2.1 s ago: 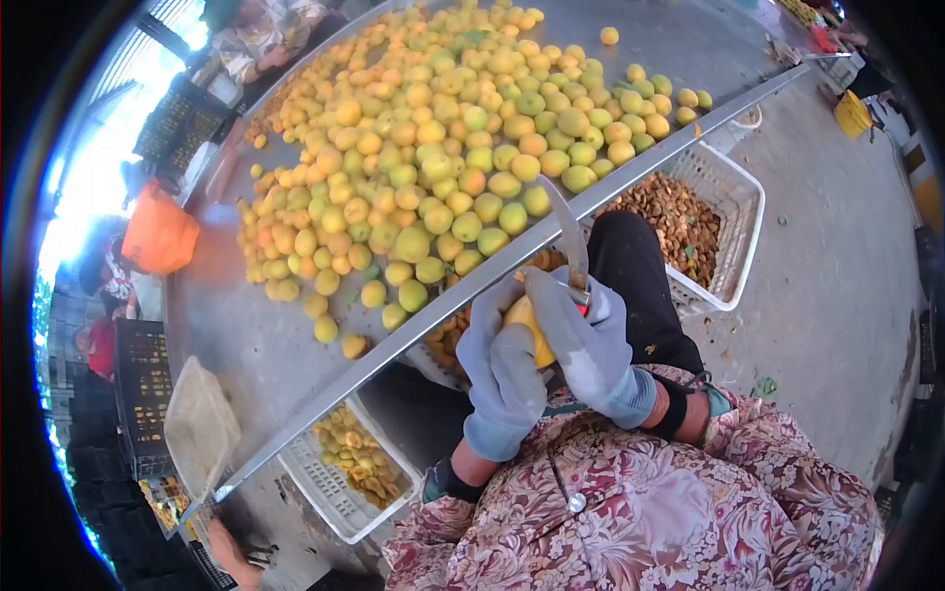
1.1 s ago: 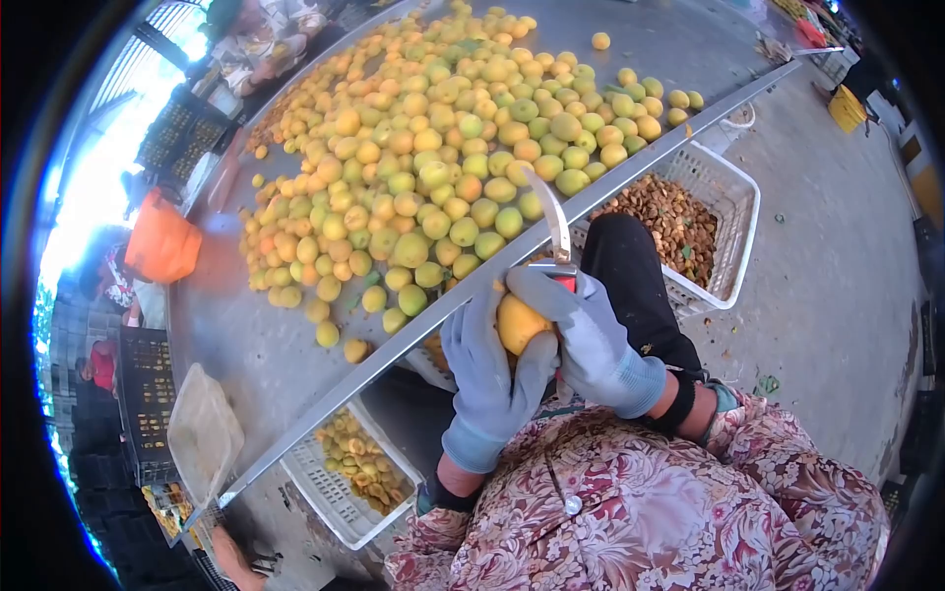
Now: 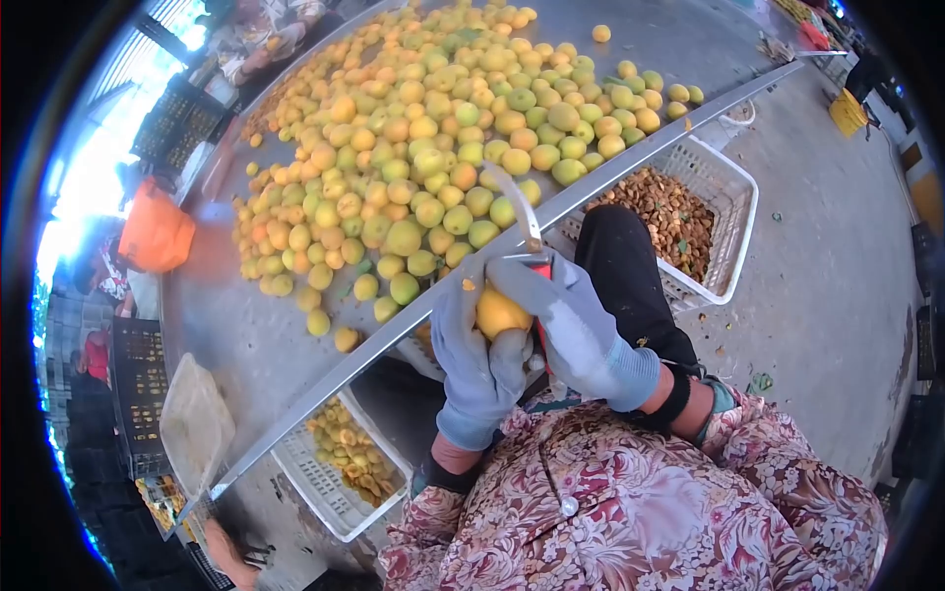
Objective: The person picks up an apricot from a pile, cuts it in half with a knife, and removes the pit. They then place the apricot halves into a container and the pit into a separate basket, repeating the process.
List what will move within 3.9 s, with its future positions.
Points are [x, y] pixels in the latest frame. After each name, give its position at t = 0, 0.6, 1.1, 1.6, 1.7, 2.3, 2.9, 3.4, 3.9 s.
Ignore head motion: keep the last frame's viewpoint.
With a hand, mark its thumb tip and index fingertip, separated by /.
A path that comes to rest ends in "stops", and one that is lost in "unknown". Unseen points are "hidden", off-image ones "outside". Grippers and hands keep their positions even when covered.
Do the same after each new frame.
yellow-orange apricot: [502, 310] [485, 315] [457, 298] [439, 308] [416, 318] [409, 340] [416, 349] [420, 356] [410, 347]
red-handled curved knife: [539, 267] [526, 270] [515, 268] [474, 259] [504, 257] [505, 354] [501, 375] [509, 388] [492, 380]
left hand: [512, 328]/[470, 274] [513, 327]/[452, 278] [471, 303]/[444, 272] [477, 327]/[412, 271] [456, 332]/[380, 282] [452, 350]/[371, 306] [442, 356]/[375, 323] [453, 363]/[383, 322] [389, 358]/[389, 305]
right hand: [503, 267]/[488, 288] [475, 270]/[461, 282] [457, 255]/[457, 267] [433, 276]/[445, 294] [488, 252]/[478, 271] [496, 379]/[502, 369] [493, 399]/[501, 377] [502, 409]/[530, 387] [481, 394]/[507, 378]

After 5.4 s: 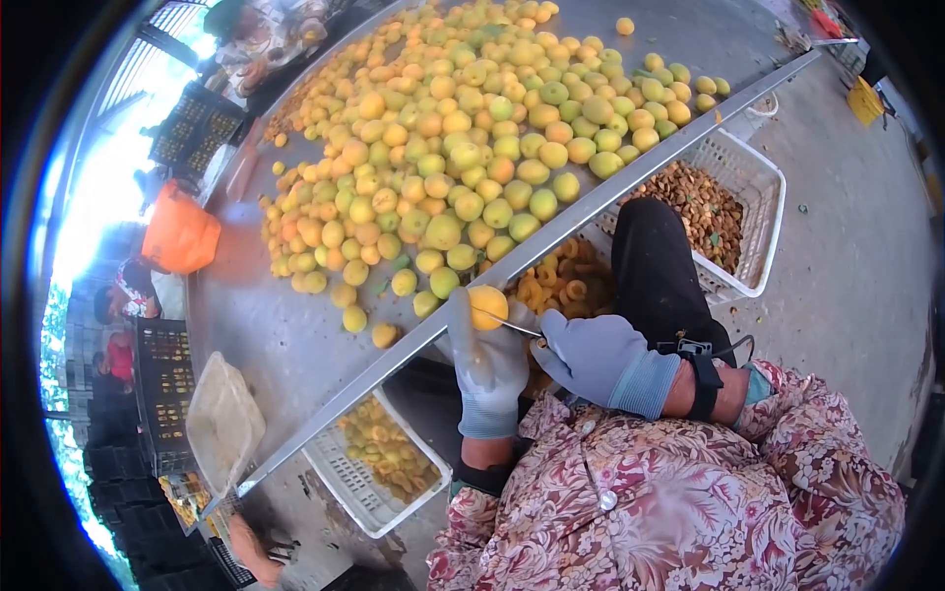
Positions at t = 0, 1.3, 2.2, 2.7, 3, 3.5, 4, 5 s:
yellow-orange apricot: [486, 307] [528, 320] [507, 319] [507, 320] [511, 313] [511, 318] [504, 311] [491, 299]
red-handled curved knife: [543, 338] [558, 293] [538, 281] [544, 288] [553, 276] [541, 281] [518, 261] [524, 273]
left hand: [439, 309]/[484, 292] [560, 337]/[497, 286] [492, 298]/[488, 270] [538, 337]/[492, 272] [539, 332]/[501, 283] [540, 324]/[480, 270] [486, 296]/[479, 273] [503, 297]/[470, 270]
right hand: [542, 349]/[559, 339] [540, 272]/[531, 323] [496, 265]/[497, 289] [492, 295]/[502, 318] [504, 295]/[511, 296] [493, 272]/[494, 300] [462, 259]/[490, 284] [492, 252]/[482, 283]

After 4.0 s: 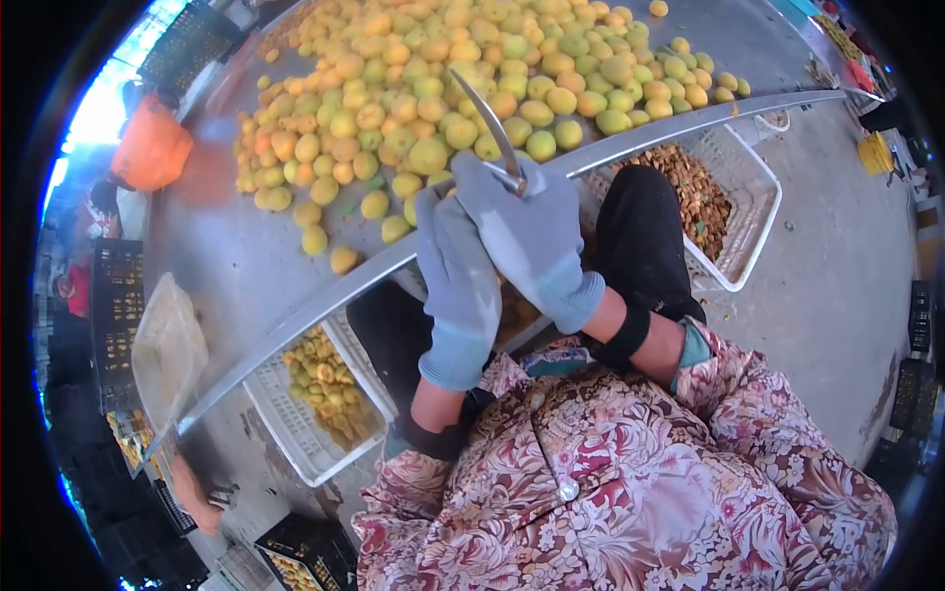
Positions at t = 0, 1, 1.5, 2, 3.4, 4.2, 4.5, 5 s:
yellow-orange apricot: [495, 237] [481, 222] [476, 215] [470, 208] [417, 272] [425, 254] [429, 237] [436, 230]
red-handled curved knife: [520, 185] [525, 199] [520, 180] [526, 179] [515, 286] [496, 274] [485, 271] [487, 264]
left hand: [475, 218]/[470, 193] [495, 221]/[462, 187] [478, 207]/[460, 179] [484, 222]/[466, 176] [368, 265]/[413, 231] [466, 272]/[391, 222] [388, 230]/[444, 202] [449, 243]/[421, 200]
right hand: [458, 169]/[481, 207] [493, 168]/[474, 202] [458, 160]/[472, 204] [471, 161]/[476, 177] [514, 306]/[521, 291] [487, 295]/[517, 298] [471, 290]/[499, 283] [466, 284]/[497, 282]

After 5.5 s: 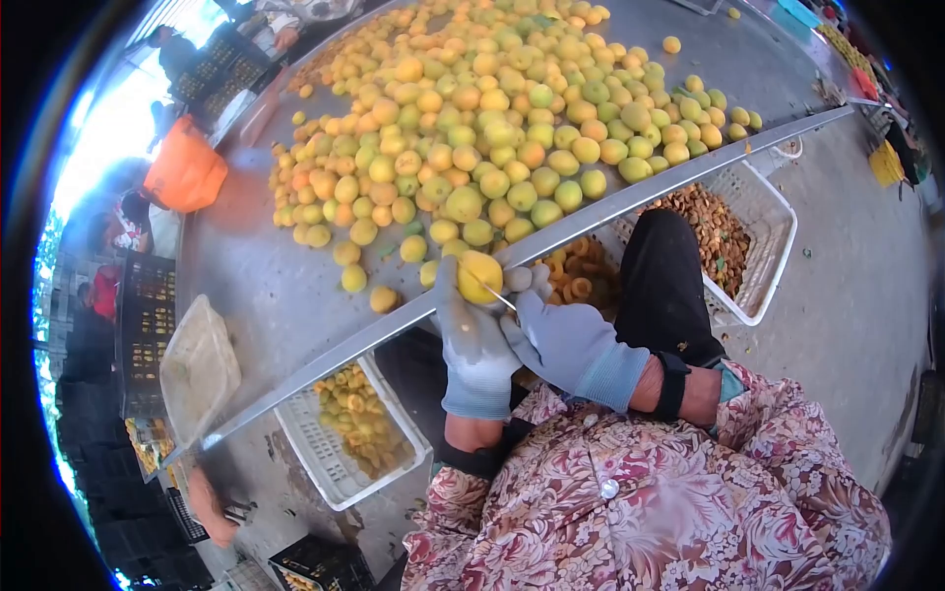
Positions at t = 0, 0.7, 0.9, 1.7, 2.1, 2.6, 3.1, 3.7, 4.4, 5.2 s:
yellow-orange apricot: [478, 278] [536, 290] [539, 282] [551, 274] [509, 264] [465, 253] [495, 258] [541, 269] [544, 273] [548, 277]
red-handled curved knife: [520, 312] [575, 279] [584, 273] [586, 235] [569, 227] [572, 197] [574, 180] stops
left hand: [445, 265]/[500, 251] [516, 280]/[516, 252] [559, 298]/[519, 235] [581, 289]/[532, 234] [510, 243]/[520, 227] [424, 247]/[480, 216] [469, 259]/[465, 219] [558, 279]/[529, 232] [535, 264]/[542, 270] [567, 290]/[534, 236]
right hand: [506, 333]/[529, 318] [546, 255]/[531, 266] [560, 241]/[541, 255] [565, 215]/[550, 240] [520, 208]/[536, 221] [541, 167]/[558, 151] [501, 208]/[491, 230] [548, 239]/[538, 253] [536, 246]/[535, 240] [557, 251]/[542, 245]

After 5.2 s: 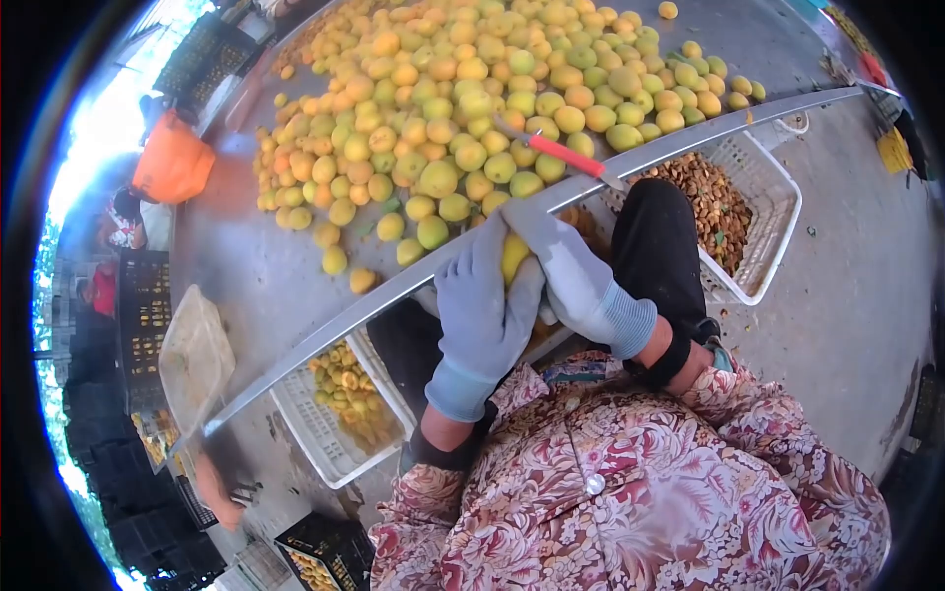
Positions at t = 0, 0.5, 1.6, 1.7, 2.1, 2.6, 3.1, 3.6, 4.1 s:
yellow-orange apricot: [514, 259] [500, 230] [495, 235] [492, 241] [520, 305] [502, 285] [445, 274] [401, 247] [384, 290]
left hand: [537, 272]/[498, 214] [499, 239]/[507, 219] [515, 258]/[508, 232] [495, 253]/[482, 223] [551, 326]/[524, 261] [515, 322]/[467, 258] [471, 285]/[413, 224] [408, 263]/[393, 238] [391, 287]/[374, 262]
right hand: [520, 232]/[509, 223] [504, 205]/[509, 233] [503, 216]/[504, 236] [506, 226]/[496, 230] [515, 284]/[506, 277] [508, 251]/[483, 265] [448, 221]/[442, 266] [404, 220]/[410, 245] [379, 269]/[391, 276]

